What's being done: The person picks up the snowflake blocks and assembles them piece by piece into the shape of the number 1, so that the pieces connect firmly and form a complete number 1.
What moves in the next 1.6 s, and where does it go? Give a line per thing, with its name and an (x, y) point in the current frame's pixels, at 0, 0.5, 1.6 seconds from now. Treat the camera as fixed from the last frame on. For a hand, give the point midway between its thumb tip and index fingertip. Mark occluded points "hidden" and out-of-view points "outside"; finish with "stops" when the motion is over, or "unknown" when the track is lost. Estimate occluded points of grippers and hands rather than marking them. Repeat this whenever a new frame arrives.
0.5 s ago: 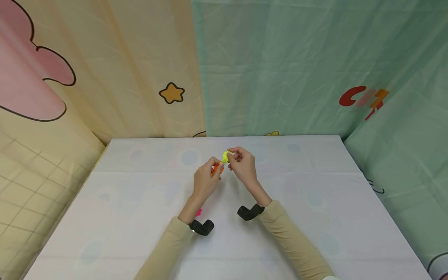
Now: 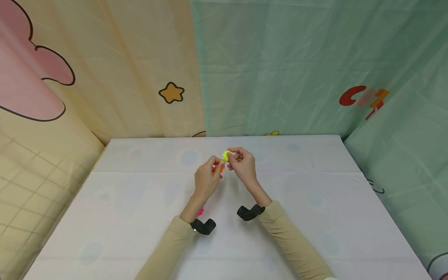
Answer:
multicolored snowflake block chain: (216, 173) (221, 180) (227, 178)

